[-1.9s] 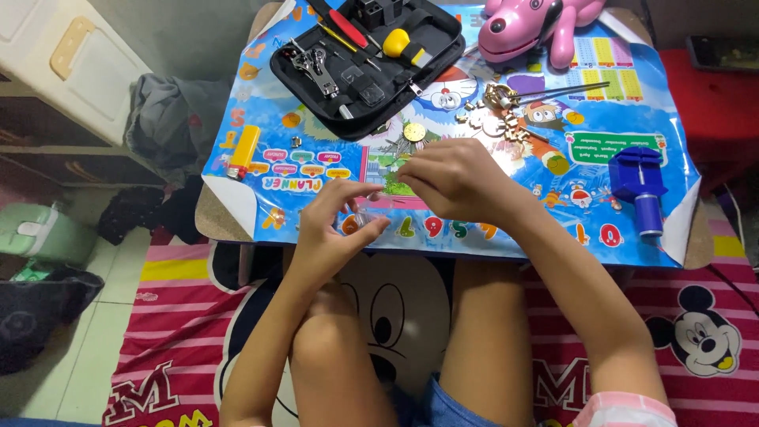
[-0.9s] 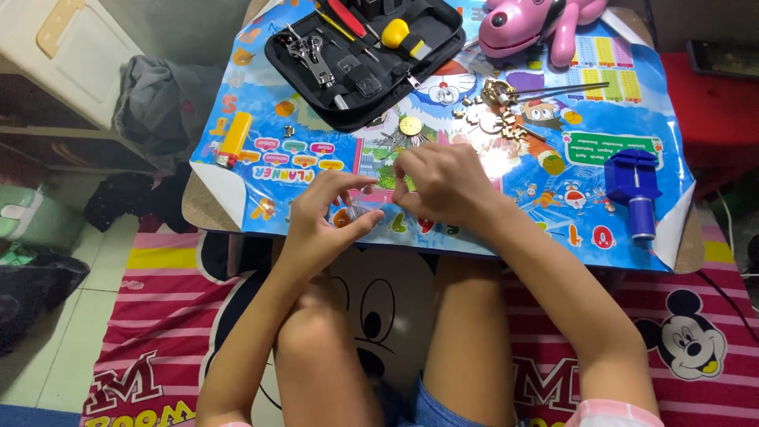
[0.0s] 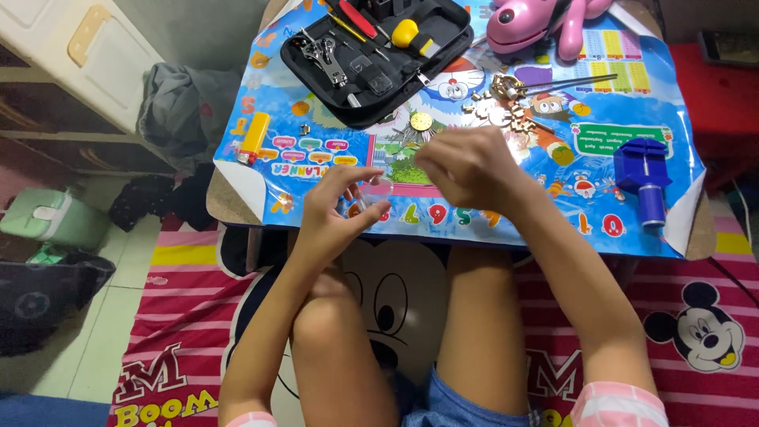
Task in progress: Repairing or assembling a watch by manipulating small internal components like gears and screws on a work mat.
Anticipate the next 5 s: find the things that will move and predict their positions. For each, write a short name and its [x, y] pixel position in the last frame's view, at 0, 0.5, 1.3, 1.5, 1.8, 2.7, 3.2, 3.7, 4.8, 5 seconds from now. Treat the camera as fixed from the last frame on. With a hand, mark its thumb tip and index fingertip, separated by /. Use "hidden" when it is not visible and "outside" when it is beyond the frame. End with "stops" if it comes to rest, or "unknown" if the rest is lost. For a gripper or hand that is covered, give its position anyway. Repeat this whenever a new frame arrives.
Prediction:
small clear plastic container: [371, 196] [375, 194] [385, 198] [382, 194] [382, 194] [382, 197] [375, 204] [375, 219] [383, 209] [382, 212]
left hand: [393, 206]/[384, 169] [396, 207]/[389, 171] [404, 207]/[397, 173] [402, 206]/[397, 170] [401, 207]/[396, 171] [400, 207]/[395, 173] [399, 211]/[393, 179] [395, 231]/[387, 199] [397, 225]/[394, 191] [399, 230]/[398, 195]
right hand: [421, 154]/[419, 165] [431, 181]/[429, 180] [436, 152]/[431, 158] [441, 159]/[442, 152] [439, 156]/[444, 152] [443, 168]/[450, 163] [417, 183]/[413, 186] [397, 212]/[389, 210] [394, 291]/[387, 290] [407, 219]/[401, 214]

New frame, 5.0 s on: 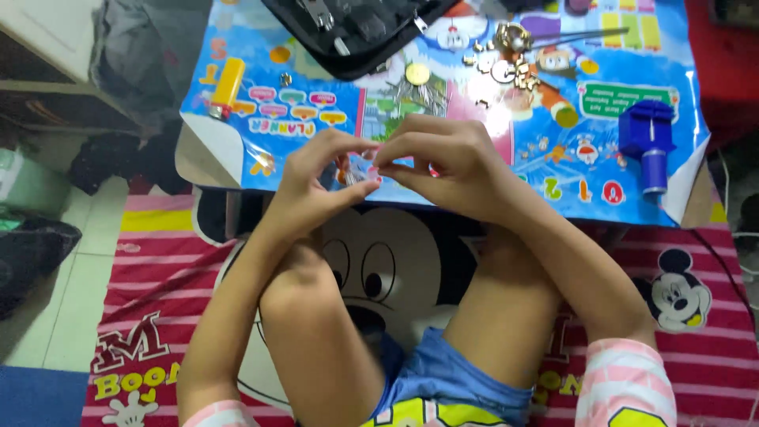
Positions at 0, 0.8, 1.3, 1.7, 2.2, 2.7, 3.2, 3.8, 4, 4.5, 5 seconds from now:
right hand: [388, 174]/[381, 169] [422, 108]/[422, 99] [445, 104]/[445, 105] [386, 162]/[401, 163] [420, 114]/[420, 123] [424, 119]/[427, 112] [375, 156]/[382, 159] [396, 106]/[398, 105] [403, 106]/[405, 109] [421, 116]/[426, 124] [379, 149]/[378, 155]

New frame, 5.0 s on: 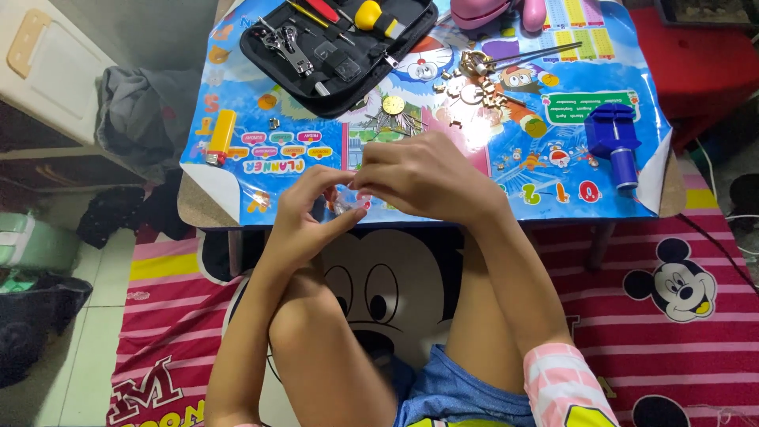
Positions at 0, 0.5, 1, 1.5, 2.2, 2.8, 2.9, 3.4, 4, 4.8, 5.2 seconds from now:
right hand: [365, 180]/[364, 185] [374, 141]/[372, 139] [370, 138]/[368, 141] [357, 191]/[364, 188] [376, 124]/[375, 123] [362, 141]/[360, 144] [351, 164]/[356, 167] [347, 174]/[346, 176] [354, 175]/[342, 178] [427, 140]/[422, 132] [420, 140]/[418, 130]

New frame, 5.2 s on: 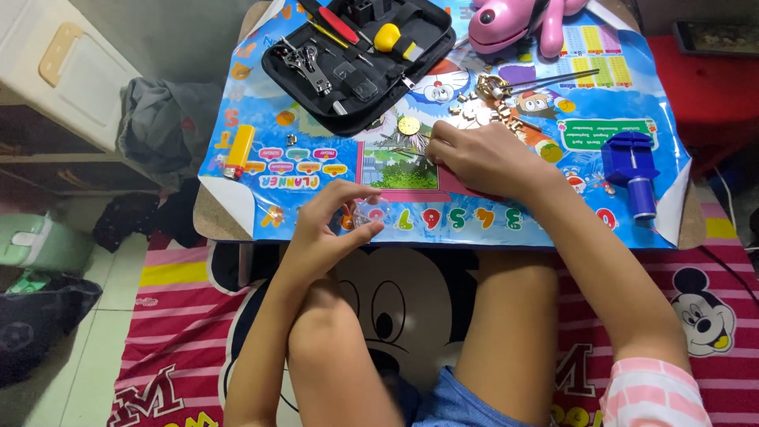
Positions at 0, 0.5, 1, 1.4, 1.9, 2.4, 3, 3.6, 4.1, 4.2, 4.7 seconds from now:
right hand: [438, 161]/[437, 151] [423, 145]/[419, 141] [365, 197]/[362, 207] [453, 149]/[447, 152] [453, 152]/[453, 145] [453, 160]/[459, 156] [462, 159]/[473, 155] [386, 191]/[391, 193] [379, 182]/[390, 190] [403, 169]/[407, 173] [444, 173]/[432, 172]

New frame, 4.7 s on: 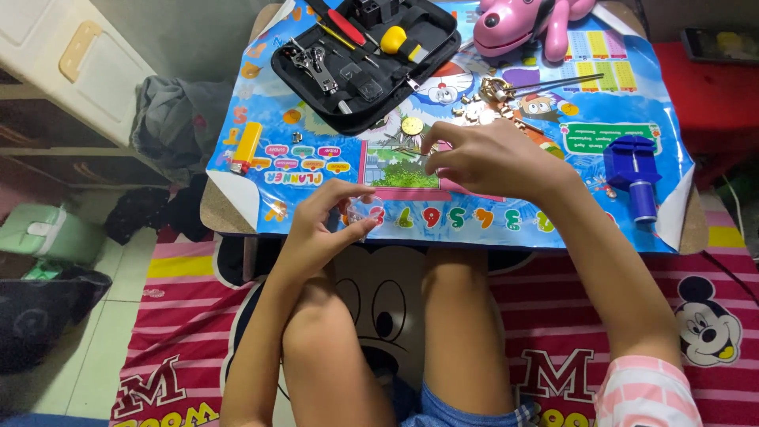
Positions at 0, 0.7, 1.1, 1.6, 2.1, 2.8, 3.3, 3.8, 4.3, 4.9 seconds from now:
right hand: [444, 175]/[432, 173] [429, 161]/[427, 165] [381, 182]/[374, 190] [454, 155]/[461, 147] [451, 164]/[457, 157] [450, 159]/[455, 151] [430, 151]/[430, 138] [428, 139]/[428, 138] [435, 134]/[432, 130] [374, 174]/[365, 176]

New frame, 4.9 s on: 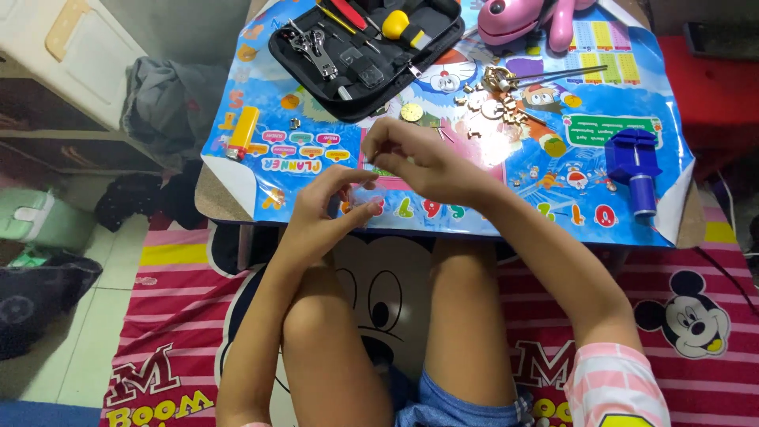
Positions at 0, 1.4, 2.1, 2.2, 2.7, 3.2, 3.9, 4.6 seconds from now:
left hand: [381, 208]/[377, 175] [369, 205]/[364, 173] stops
right hand: [376, 157]/[367, 159] [364, 171]/[357, 175] [365, 171]/[356, 177] [365, 170]/[356, 176] [362, 172]/[355, 177] [359, 172]/[351, 177] [364, 177]/[358, 185] [385, 153]/[374, 153]

